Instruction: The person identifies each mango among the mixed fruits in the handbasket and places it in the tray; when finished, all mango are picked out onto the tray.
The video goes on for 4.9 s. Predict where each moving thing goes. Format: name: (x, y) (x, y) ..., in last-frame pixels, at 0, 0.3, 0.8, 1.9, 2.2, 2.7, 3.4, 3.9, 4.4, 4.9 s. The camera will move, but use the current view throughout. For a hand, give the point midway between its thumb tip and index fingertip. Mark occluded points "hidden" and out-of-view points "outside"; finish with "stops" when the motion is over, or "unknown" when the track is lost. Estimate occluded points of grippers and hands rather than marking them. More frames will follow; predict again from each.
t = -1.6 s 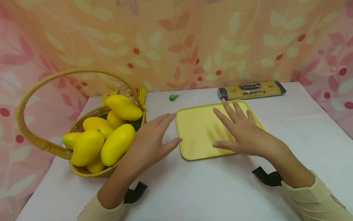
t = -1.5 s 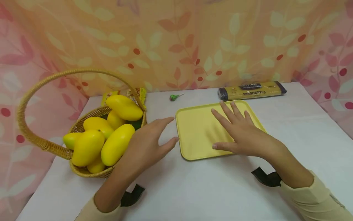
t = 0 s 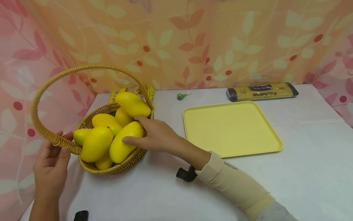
yellow mango: (126, 142) (125, 141) (127, 126) (168, 106) (183, 103) (190, 110) stops
right hand: (128, 129) (125, 129) (126, 119) (168, 98) (182, 95) (190, 102) (192, 102) (187, 97) (143, 112) (133, 107)

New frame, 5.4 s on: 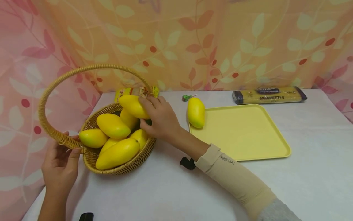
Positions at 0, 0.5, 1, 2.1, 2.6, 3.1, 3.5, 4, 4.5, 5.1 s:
yellow mango: (136, 106) (140, 113) (139, 115) (159, 111) (190, 101) (213, 103) (214, 109) stops
right hand: (139, 109) (138, 106) (136, 112) (161, 105) (193, 92) (214, 94) (217, 101) (215, 100) (216, 100) (206, 95)

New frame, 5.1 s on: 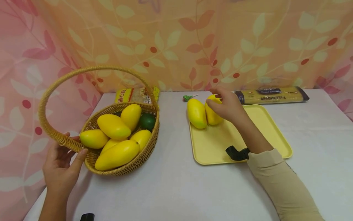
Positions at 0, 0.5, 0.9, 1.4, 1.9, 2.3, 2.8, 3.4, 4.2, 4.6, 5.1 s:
yellow mango: (114, 126) (114, 126) (113, 126) (111, 126) (113, 124) (120, 115) (133, 117) (152, 113) (190, 101) (211, 95) (230, 96)
right hand: (206, 96) (152, 114) (114, 118) (109, 122) (112, 122) (120, 113) (133, 114) (154, 110) (192, 97) (214, 90) (232, 91)

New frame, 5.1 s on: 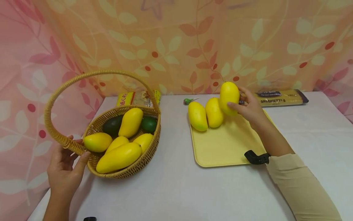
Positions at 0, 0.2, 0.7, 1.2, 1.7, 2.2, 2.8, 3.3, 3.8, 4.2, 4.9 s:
yellow mango: (229, 99) (232, 101) (233, 112) stops
yellow mango: (119, 158) (119, 158) (119, 158) (119, 158) (119, 158) (119, 158) (119, 158) (120, 157) (122, 152) (127, 140) (130, 137)
right hand: (232, 93) (235, 96) (235, 106) (236, 107) (235, 106) (236, 102) (162, 133) (125, 156) (124, 152) (125, 137) (128, 138)

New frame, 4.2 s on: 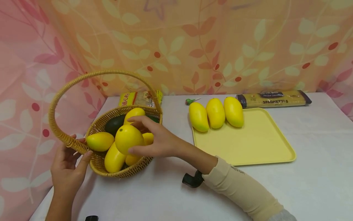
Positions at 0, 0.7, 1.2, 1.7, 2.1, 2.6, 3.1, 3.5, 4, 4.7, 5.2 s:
yellow mango: (129, 139) (132, 137) (132, 132) (150, 123) (171, 112) (203, 103) (242, 91) (254, 96) (252, 110) stops
right hand: (128, 137) (130, 137) (134, 133) (151, 121) (174, 111) (208, 100) (246, 88) (258, 91) (255, 103) (255, 103) (258, 103)

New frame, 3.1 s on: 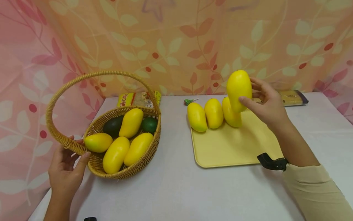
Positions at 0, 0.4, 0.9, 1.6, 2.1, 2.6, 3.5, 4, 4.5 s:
yellow mango: (239, 91) (252, 96) (249, 110) stops
right hand: (244, 88) (255, 91) (253, 103) (253, 103) (256, 103) (232, 98) (133, 117) (126, 115) (126, 113)

